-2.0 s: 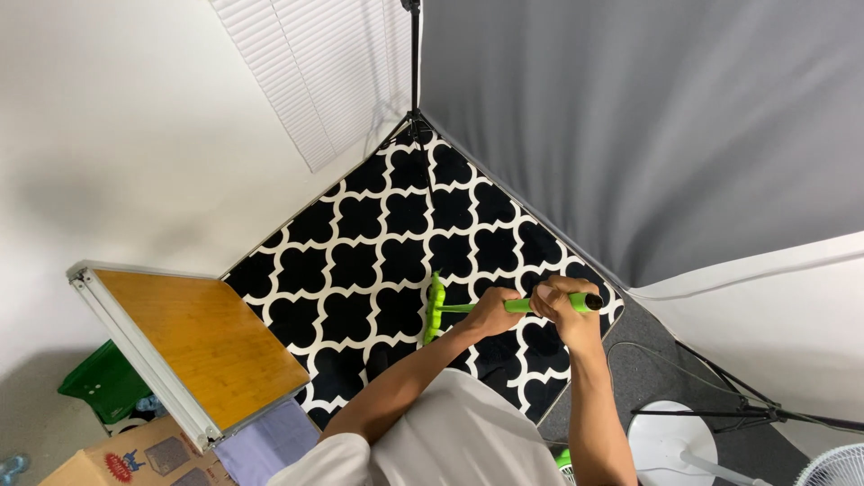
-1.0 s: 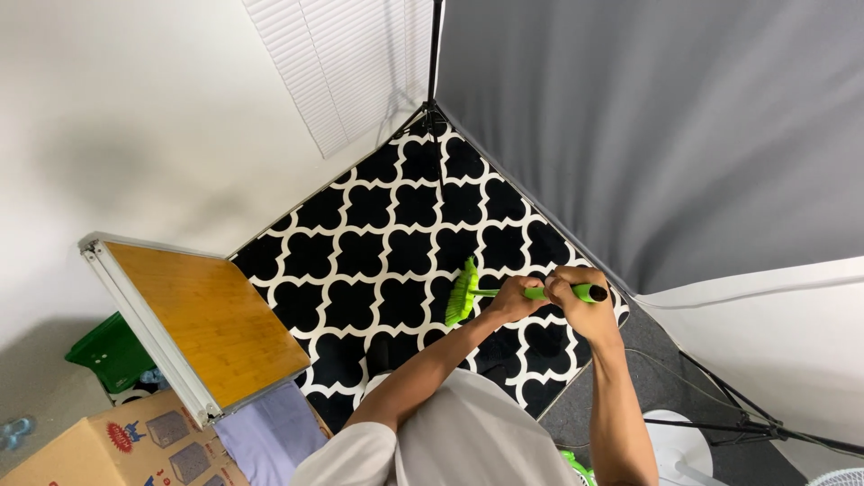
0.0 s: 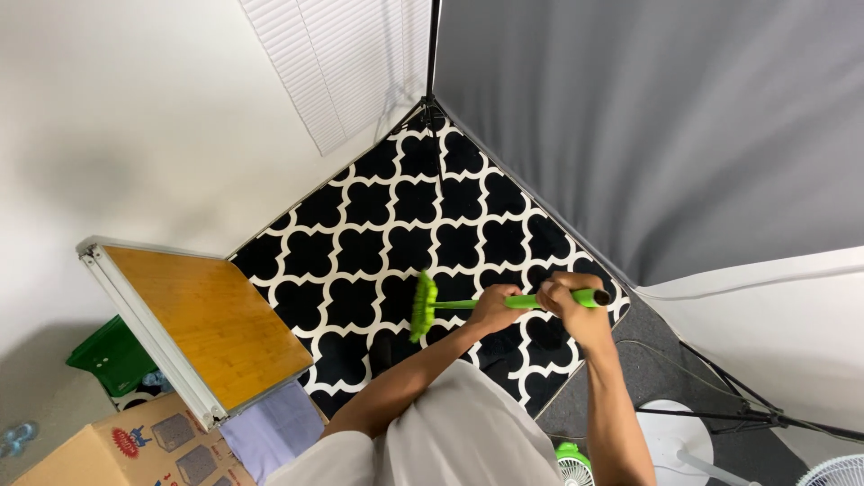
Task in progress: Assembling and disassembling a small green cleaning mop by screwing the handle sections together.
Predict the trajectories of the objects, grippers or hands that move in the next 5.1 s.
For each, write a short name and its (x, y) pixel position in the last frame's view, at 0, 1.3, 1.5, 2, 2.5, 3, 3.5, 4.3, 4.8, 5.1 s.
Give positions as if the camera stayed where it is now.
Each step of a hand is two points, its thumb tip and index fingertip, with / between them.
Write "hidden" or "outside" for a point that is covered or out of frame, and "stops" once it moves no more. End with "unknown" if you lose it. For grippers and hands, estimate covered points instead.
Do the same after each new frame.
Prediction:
green broom with long handle: (468, 304) (479, 304) (474, 308) (410, 306) (479, 314) (403, 303) (460, 298) (455, 313) (437, 307) (384, 301)
left hand: (531, 308)/(522, 306) (539, 312)/(528, 310) (535, 315)/(524, 314) (463, 309)/(452, 310) (544, 323)/(532, 323) (461, 310)/(451, 314) (516, 299)/(503, 300) (512, 312)/(503, 316) (497, 306)/(485, 307) (435, 303)/(428, 304)
right hand: (549, 285)/(562, 308) (557, 300)/(568, 323) (575, 304)/(588, 332) (491, 301)/(498, 320) (569, 306)/(587, 330) (505, 311)/(518, 331) (544, 291)/(555, 315) (531, 301)/(547, 322) (542, 288)/(551, 321) (469, 288)/(479, 314)

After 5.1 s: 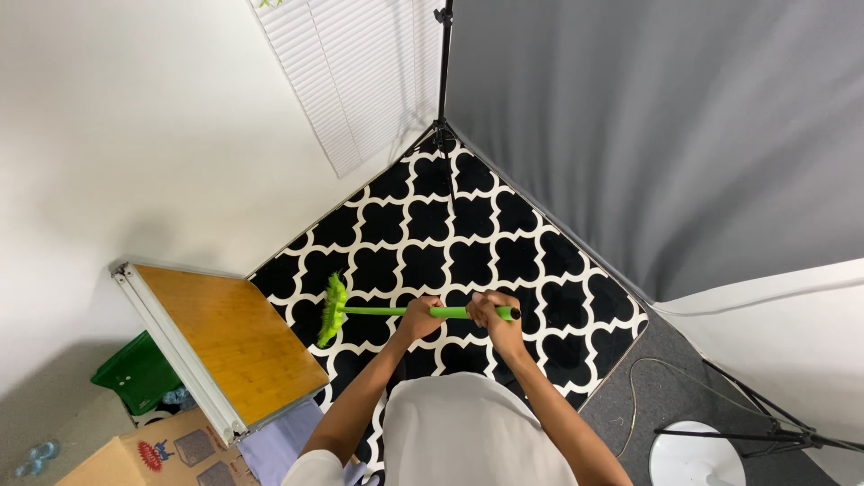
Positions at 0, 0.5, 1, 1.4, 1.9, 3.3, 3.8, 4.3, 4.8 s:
green broom with long handle: (400, 311) (487, 316) (409, 313) (492, 323) (437, 325) (439, 309) (464, 318) (500, 321) (401, 317)
left hand: (448, 315)/(442, 315) (546, 323)/(532, 326) (461, 315)/(449, 318) (548, 330)/(538, 328) (500, 328)/(487, 333) (495, 318)/(478, 323) (512, 324)/(506, 327) (558, 328)/(544, 330) (448, 321)/(436, 325)
right hand: (481, 296)/(491, 321) (568, 297)/(581, 326) (496, 291)/(503, 314) (579, 308)/(588, 336) (534, 297)/(542, 327) (555, 282)/(561, 311) (556, 299)/(567, 327) (603, 306)/(616, 340) (491, 290)/(496, 321)

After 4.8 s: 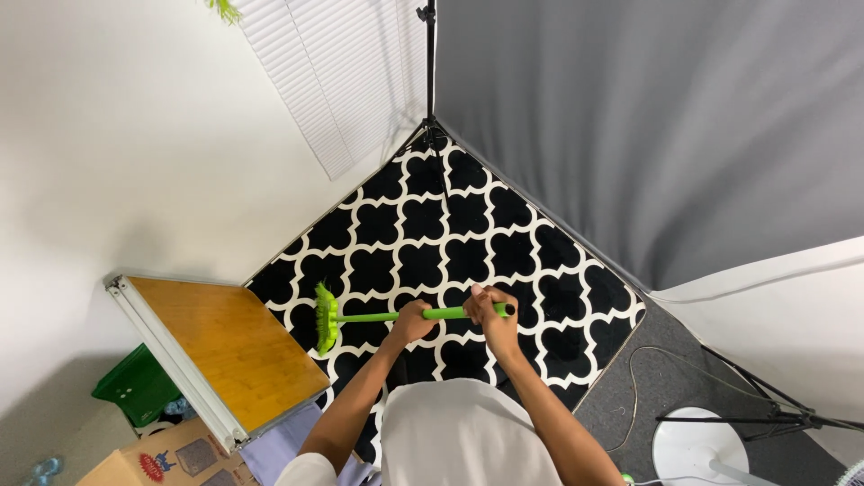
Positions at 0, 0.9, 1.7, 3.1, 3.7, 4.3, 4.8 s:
green broom with long handle: (391, 316) (454, 307) (502, 306) (558, 312) (403, 304) (483, 305) (444, 289)
left hand: (440, 318)/(429, 322) (511, 315)/(497, 319) (559, 314)/(547, 317) (575, 325)/(563, 325) (455, 304)/(441, 309) (538, 308)/(522, 315) (504, 298)/(496, 300)
right hand: (477, 285)/(483, 316) (563, 280)/(568, 317) (603, 268)/(608, 303) (582, 288)/(582, 313) (509, 273)/(522, 300) (566, 272)/(576, 305) (564, 257)/(565, 290)

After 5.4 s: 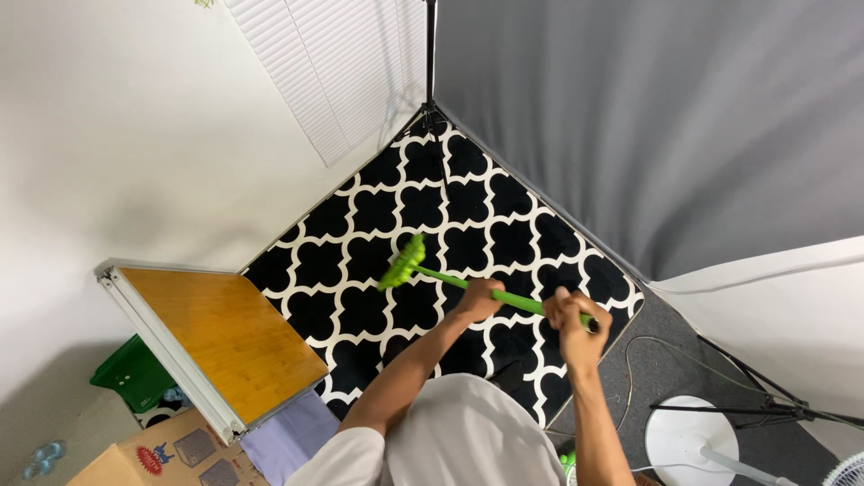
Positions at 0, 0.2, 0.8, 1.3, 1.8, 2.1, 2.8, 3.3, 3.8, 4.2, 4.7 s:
green broom with long handle: (462, 283) (500, 297) (424, 236) (477, 300) (460, 244) (452, 254) (525, 259) (502, 239) (496, 272) (531, 252) (500, 263)
left hand: (505, 297)/(502, 299) (546, 309)/(541, 312) (456, 259)/(450, 257) (522, 328)/(511, 328) (502, 274)/(483, 275) (486, 286)/(470, 288) (578, 293)/(548, 293) (515, 269)/(502, 273) (543, 307)/(518, 304) (564, 269)/(540, 278) (525, 294)/(507, 296)
right hand: (562, 290)/(557, 320) (603, 301)/(606, 337) (482, 277)/(484, 295) (547, 327)/(549, 325) (505, 298)/(515, 315) (478, 311)/(486, 323) (582, 320)/(582, 337) (484, 282)/(491, 291) (518, 305)/(521, 313) (529, 277)/(530, 286) (495, 287)/(495, 289)

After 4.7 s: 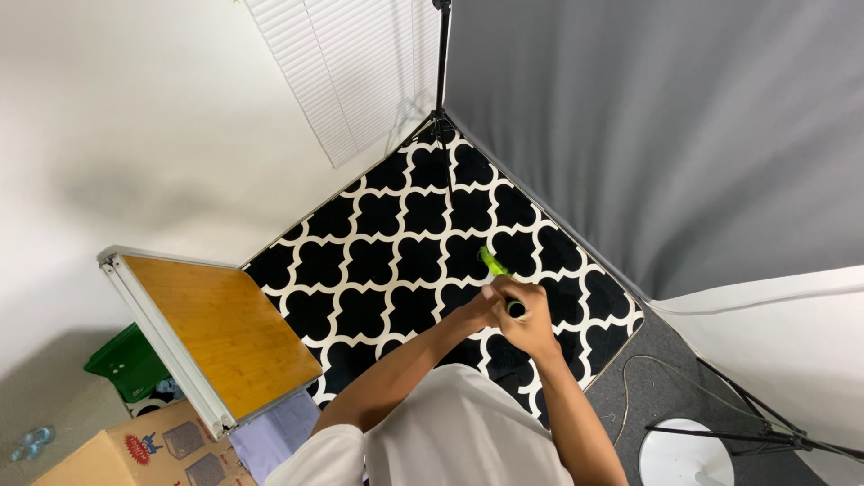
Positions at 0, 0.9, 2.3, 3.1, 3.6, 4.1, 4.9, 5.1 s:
green broom with long handle: (501, 273) (491, 248) (479, 278) (502, 244) (470, 307) (464, 248) (465, 282) (450, 245)
left hand: (524, 305)/(506, 306) (509, 275)/(489, 275) (514, 310)/(505, 300) (533, 267)/(509, 269) (529, 323)/(523, 318) (515, 269)/(490, 275) (524, 311)/(518, 307) (504, 276)/(481, 279)
right hand: (494, 295)/(494, 297) (468, 288)/(477, 298) (492, 295)/(503, 306) (495, 279)/(499, 284) (517, 308)/(535, 331) (486, 285)/(496, 298) (535, 321)/(544, 342) (494, 298)/(498, 311)

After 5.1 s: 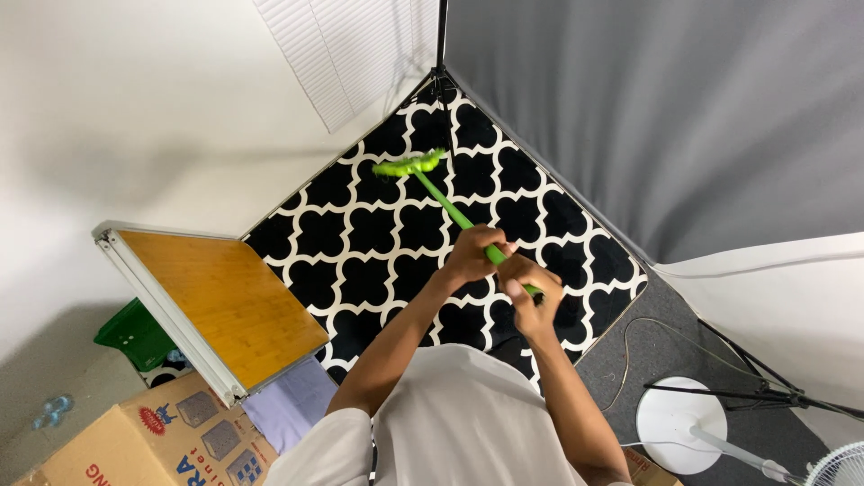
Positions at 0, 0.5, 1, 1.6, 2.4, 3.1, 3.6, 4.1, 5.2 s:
green broom with long handle: (462, 220) (462, 244) (468, 277) (454, 263) (434, 272) (492, 288) (469, 293) (412, 287) (500, 282)
left hand: (517, 250)/(493, 254) (499, 286)/(485, 282) (528, 307)/(514, 303) (500, 286)/(493, 286) (491, 280)/(469, 285) (555, 254)/(545, 287) (534, 258)/(521, 300) (456, 245)/(455, 277) (556, 266)/(546, 301)
right hand: (511, 278)/(514, 291) (504, 286)/(500, 305) (551, 320)/(554, 340) (518, 291)/(531, 314) (572, 316)/(529, 321) (625, 252)/(613, 298) (617, 301)/(602, 324) (521, 257)/(520, 295) (626, 292)/(613, 293)

